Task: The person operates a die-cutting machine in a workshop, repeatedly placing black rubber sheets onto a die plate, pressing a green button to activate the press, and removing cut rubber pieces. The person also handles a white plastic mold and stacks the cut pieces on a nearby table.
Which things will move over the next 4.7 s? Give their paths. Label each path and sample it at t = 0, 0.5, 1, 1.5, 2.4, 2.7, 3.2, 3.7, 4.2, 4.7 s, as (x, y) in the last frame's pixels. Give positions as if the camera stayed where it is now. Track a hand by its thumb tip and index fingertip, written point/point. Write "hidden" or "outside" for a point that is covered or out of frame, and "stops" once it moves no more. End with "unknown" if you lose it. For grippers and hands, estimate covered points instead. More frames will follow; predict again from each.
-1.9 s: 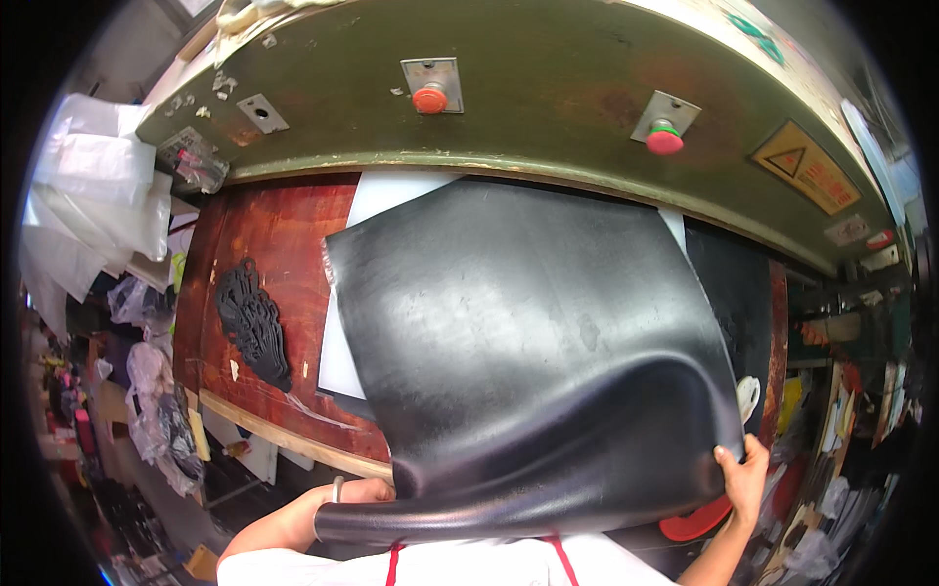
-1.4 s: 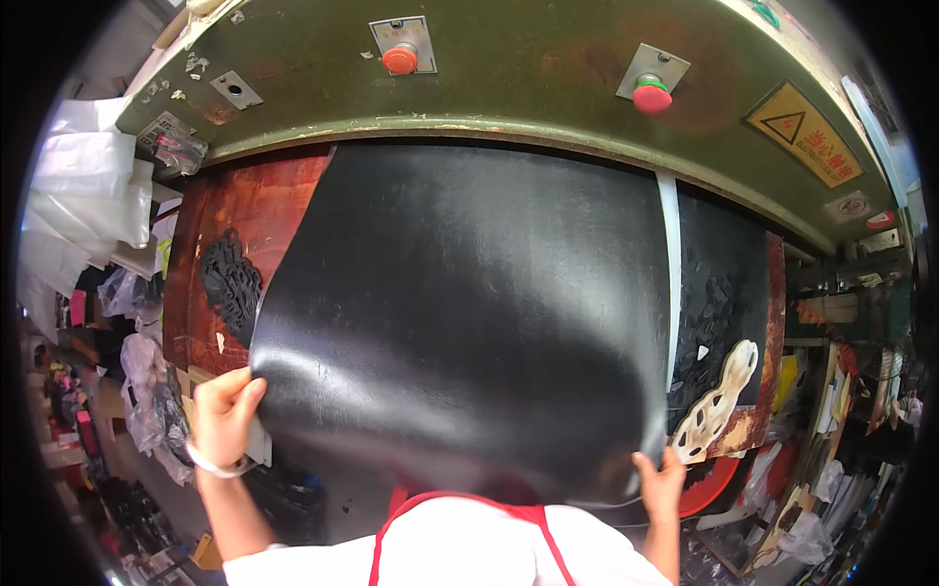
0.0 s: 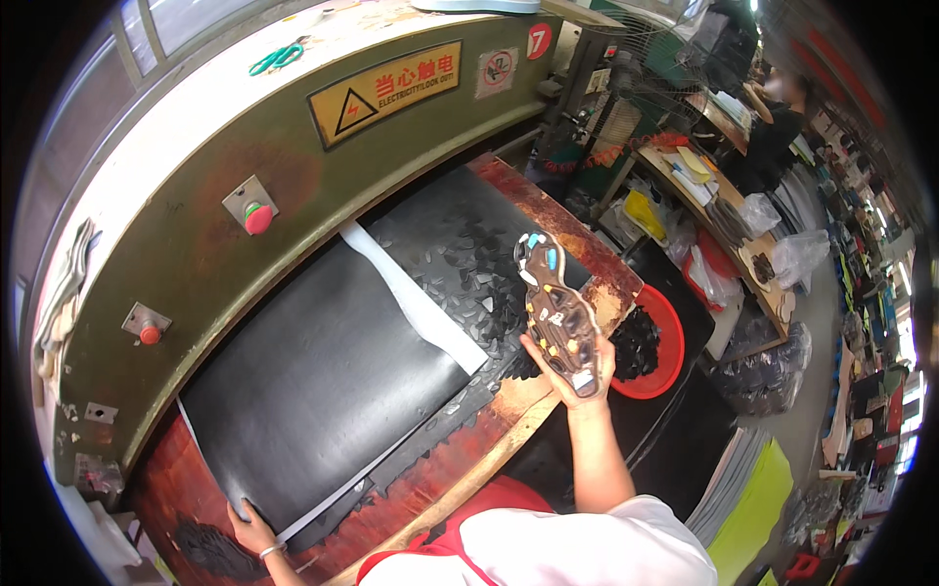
black rubber sheet: (315, 384) (317, 381) (303, 367) stops
white sole-shaped cutting die: (558, 315) (525, 313) (264, 433) (225, 410) (222, 392) (221, 386) (237, 436) (256, 410) (236, 383) (236, 383)
red wooden sliding table: (425, 466) (425, 466) (425, 466) (425, 466) (305, 401) (306, 437) (240, 554) (240, 554) (240, 554) (262, 386)
left hand: (240, 501)/(227, 501) (246, 498)/(230, 497) (268, 491)/(242, 483) (237, 461)/(218, 449) (242, 443)/(240, 440) (268, 476)/(271, 482) (272, 491)/(255, 479) (281, 502)/(265, 490) (256, 489)/(245, 477) (239, 443)/(238, 441)
right hand: (605, 332)/(569, 301) (573, 317)/(537, 297) (303, 477)/(283, 436) (279, 475)/(255, 448) (324, 362)/(324, 359) (348, 376)/(348, 375) (280, 487)/(250, 429) (315, 468)/(302, 391) (284, 379)/(294, 310) (274, 240)/(323, 191)

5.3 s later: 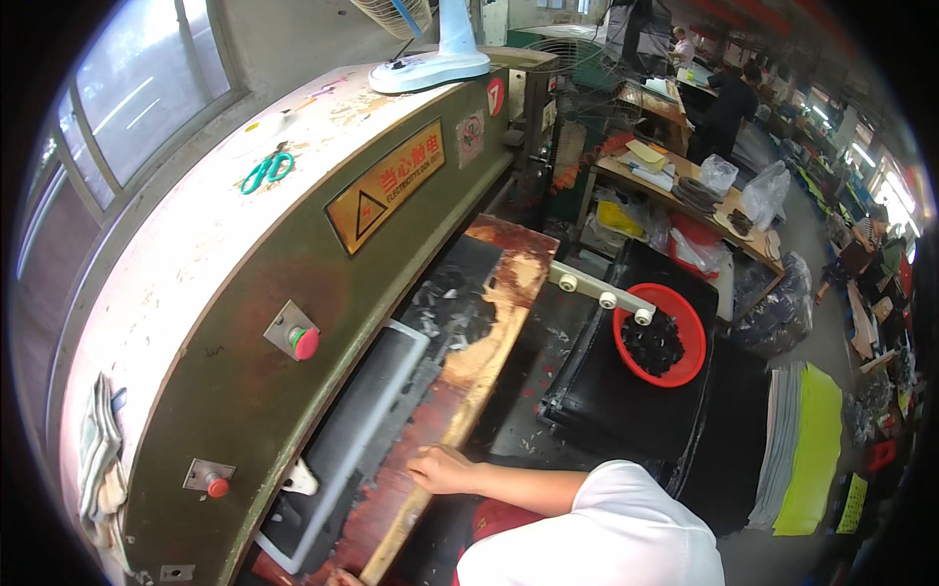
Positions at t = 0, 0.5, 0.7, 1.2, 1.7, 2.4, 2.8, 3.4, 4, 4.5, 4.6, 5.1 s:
black rubber sheet: (345, 432) (345, 432) (345, 432) (345, 432) (345, 432) (345, 432) (345, 432) (315, 485) (401, 486) (406, 481) (406, 481) (396, 477)
white sole-shaped cutting die: (299, 476) (331, 502) (331, 505) (378, 446) (346, 439) (323, 415) (312, 401) (401, 374) (502, 338) (554, 332) stops
red wooden sliding table: (411, 447) (459, 577) (459, 577) (459, 577) (459, 577) (354, 487) (302, 541) (519, 533) stops
left hand: (339, 568)/(337, 572) (374, 566)/(343, 556) (381, 572)/(350, 563) (382, 571)/(353, 564) (353, 571)/(323, 563) (323, 524)/(318, 520) (352, 504)/(348, 510) (350, 542)/(340, 547) outside (494, 531)/(500, 505) (496, 523)/(501, 501) (431, 489)/(446, 487)
right hand: (413, 472)/(417, 472) (391, 543)/(345, 497) (383, 536)/(350, 470) (432, 491)/(418, 410) (368, 461)/(348, 398) (354, 380)/(367, 329) (392, 417)/(394, 405) (346, 461)/(326, 430) (521, 372)/(522, 324) (549, 389)/(549, 361) (537, 429)/(532, 416) (466, 497)/(477, 516)

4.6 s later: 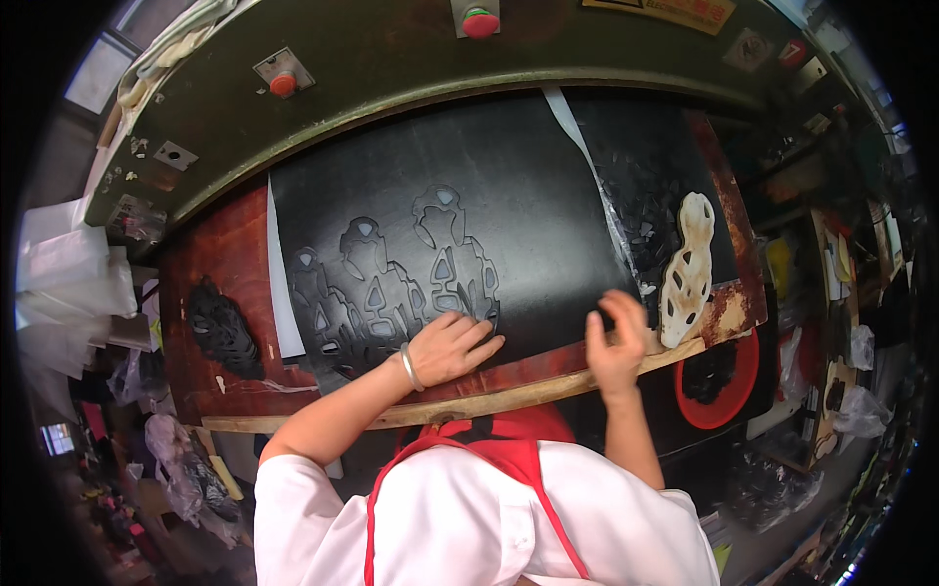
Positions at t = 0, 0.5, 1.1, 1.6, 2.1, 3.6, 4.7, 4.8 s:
black rubber sheet: (448, 242) (444, 230) (416, 265) (433, 245) (413, 267) (418, 233) (414, 251) (405, 246)
bunch of black rubber cutouts: (455, 264) (451, 254) (341, 269) (221, 190) (243, 269) (90, 280) (217, 318) (220, 331)
left hand: (476, 352)/(501, 338) (461, 268)/(474, 280) (372, 307)/(380, 292) (159, 180)/(174, 177) (313, 327)/(313, 318) unknown
right hand: (595, 317)/(604, 302) (479, 306)/(467, 331) (468, 297)/(445, 357) (445, 334)/(458, 345) (397, 379)/(410, 370) (409, 343)/(418, 349) (510, 359)/(531, 346) (491, 364)/(509, 349)

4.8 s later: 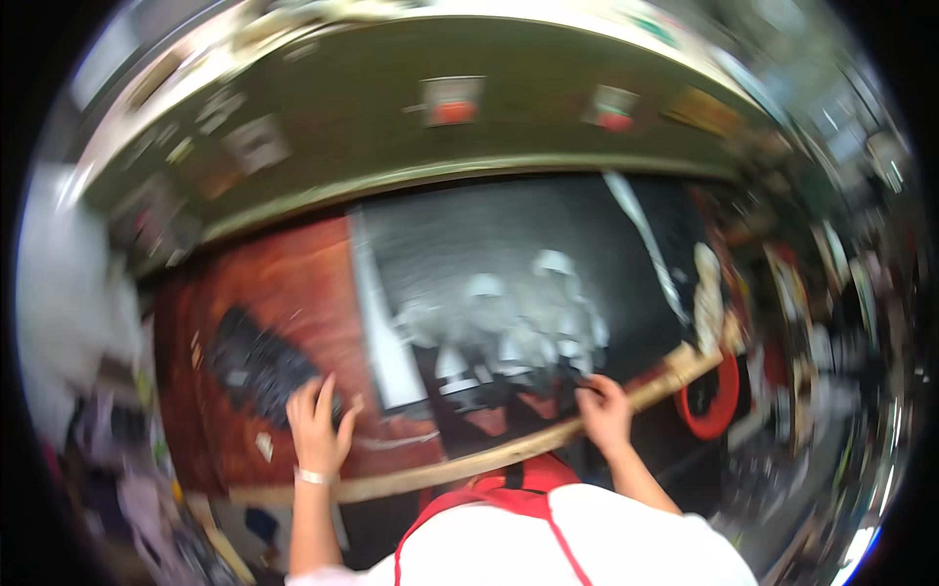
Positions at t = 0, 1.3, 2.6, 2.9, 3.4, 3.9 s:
black rubber sheet: (506, 293) outside hidden hidden hidden hidden
white plastic cutting board: (386, 337) (386, 337) (386, 337) (386, 337) (512, 285) (513, 273)
left hand: (352, 412)/(337, 386) (574, 511)/(603, 500) (554, 482)/(548, 472) (559, 455)/(563, 445) (420, 398)/(403, 383) (378, 376)/(352, 375)

